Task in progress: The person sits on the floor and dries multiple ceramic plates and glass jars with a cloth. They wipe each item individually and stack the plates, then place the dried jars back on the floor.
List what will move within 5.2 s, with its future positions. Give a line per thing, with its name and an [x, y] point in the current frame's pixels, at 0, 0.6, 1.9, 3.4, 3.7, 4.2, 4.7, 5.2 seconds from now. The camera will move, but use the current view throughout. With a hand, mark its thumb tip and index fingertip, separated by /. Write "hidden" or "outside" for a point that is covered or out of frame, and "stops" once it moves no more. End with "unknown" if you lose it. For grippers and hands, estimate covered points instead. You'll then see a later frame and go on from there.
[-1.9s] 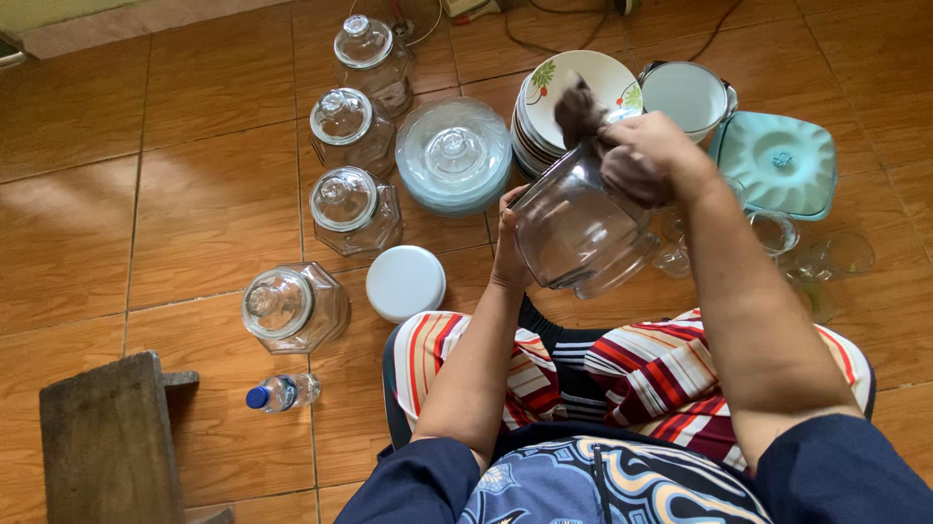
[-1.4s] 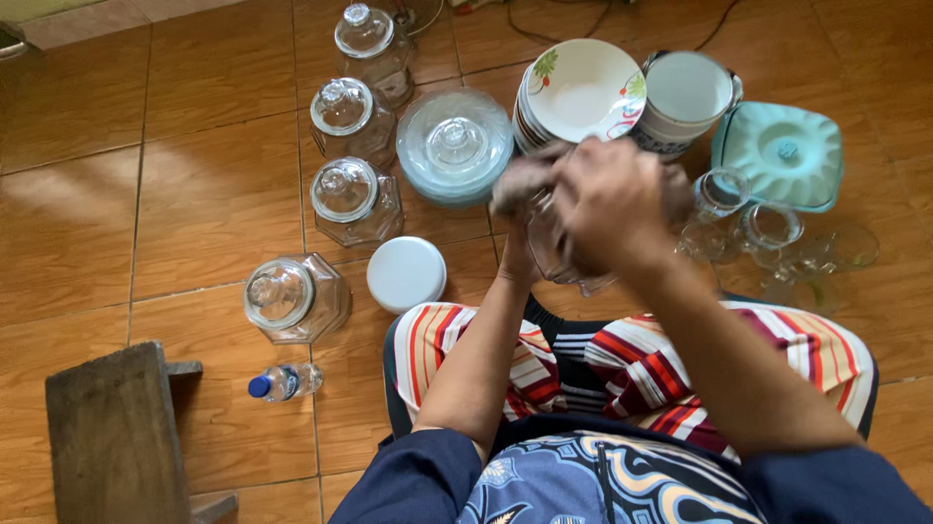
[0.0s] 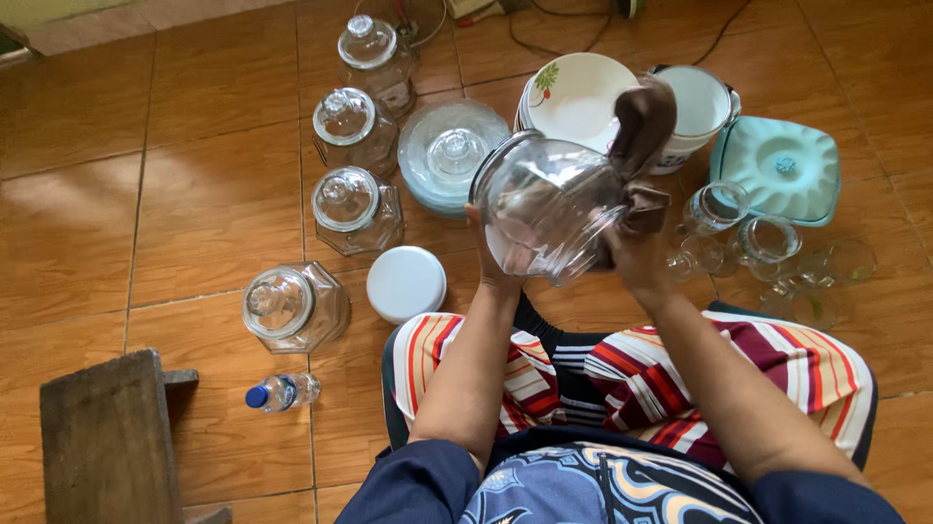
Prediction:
faceted clear glass jar: [551, 207] [627, 194] [592, 192] [584, 243] [554, 252] [581, 239] [546, 207] [566, 237]
brown drying cloth: [639, 153] [639, 226] [669, 189] [569, 156] [529, 180] [564, 159] [635, 178] [621, 178]
left hand: [466, 207]/[524, 180] [542, 232]/[545, 233] [488, 213]/[525, 209] [528, 237]/[560, 252] [517, 232]/[553, 239] [533, 227]/[536, 247] [478, 217]/[507, 237] [593, 265]/[570, 248]
right hand: [594, 208]/[614, 181] [627, 227]/[623, 218] [635, 257]/[635, 232] [564, 162]/[564, 159] [538, 213]/[539, 186] [581, 148]/[575, 160] [631, 186]/[632, 175] [613, 178]/[619, 170]

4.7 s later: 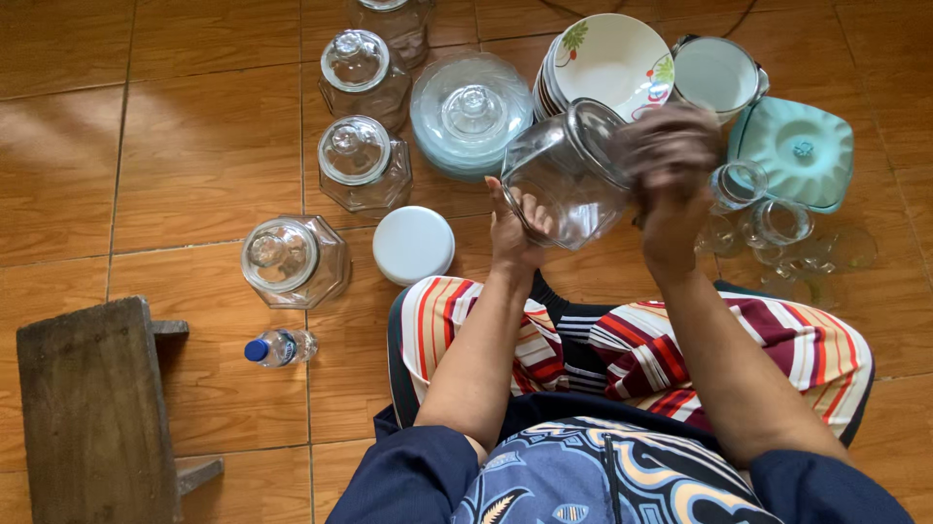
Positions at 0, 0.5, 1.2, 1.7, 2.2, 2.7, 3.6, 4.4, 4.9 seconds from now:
faceted clear glass jar: [567, 176] [584, 209] [577, 228] [571, 226] [561, 222] stops
brown drying cloth: [665, 150] [639, 153] [620, 200] [612, 202] [579, 153] [495, 160] [628, 270] [589, 259] [617, 219]
round glass lid with knob: [472, 111] [472, 111] [472, 111] [472, 111] [472, 111] [466, 125] [599, 203] [559, 204] [552, 203]
left hand: [490, 183]/[517, 207] [607, 240]/[581, 222] [617, 283]/[596, 263] [608, 276]/[593, 258] [554, 200]/[537, 184] [540, 221]/[546, 203] [533, 181]/[534, 192] [540, 189]/[536, 179] [535, 195]/[514, 183]
right hand: [660, 158]/[662, 147] [631, 153]/[637, 145] [618, 219]/[628, 193] [604, 213]/[619, 192] [573, 146]/[586, 136] [467, 141]/[456, 106] [602, 229]/[598, 182] [561, 222]/[555, 182] [633, 171]/[655, 133]

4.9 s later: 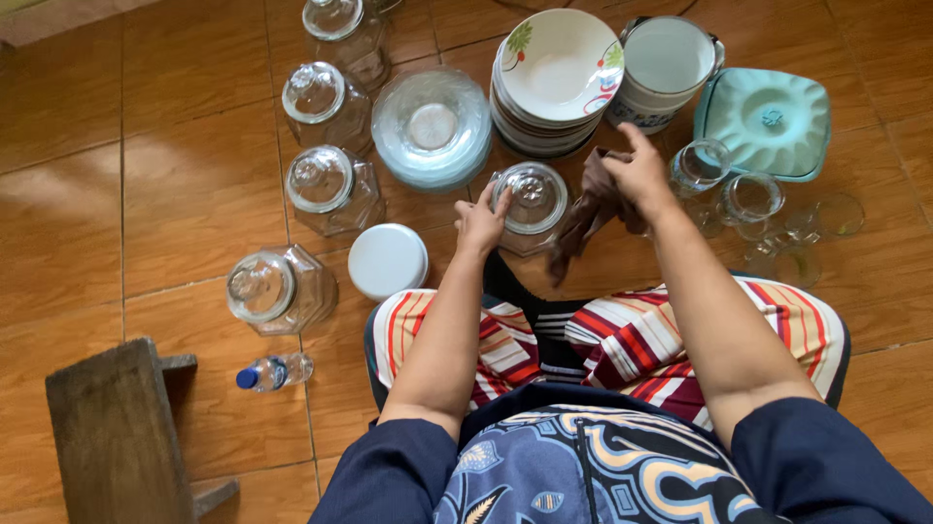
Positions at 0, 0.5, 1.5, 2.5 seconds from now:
faceted clear glass jar: [528, 215] [580, 202] [625, 166] [649, 129]
brown drying cloth: [590, 207] [633, 144] [648, 105] [682, 78]
round glass lid with knob: [529, 198] [577, 190] [624, 162] [654, 121]
white enamel pot with handle: [665, 70] [678, 71] [692, 40] outside
left hand: [509, 192]/[491, 182] [556, 206]/[536, 184] [600, 191]/[562, 181] [630, 143]/[585, 153]
right hand: [598, 158]/[618, 116] [636, 117]/[680, 69] [662, 86]/[682, 77] [693, 63]/[714, 49]

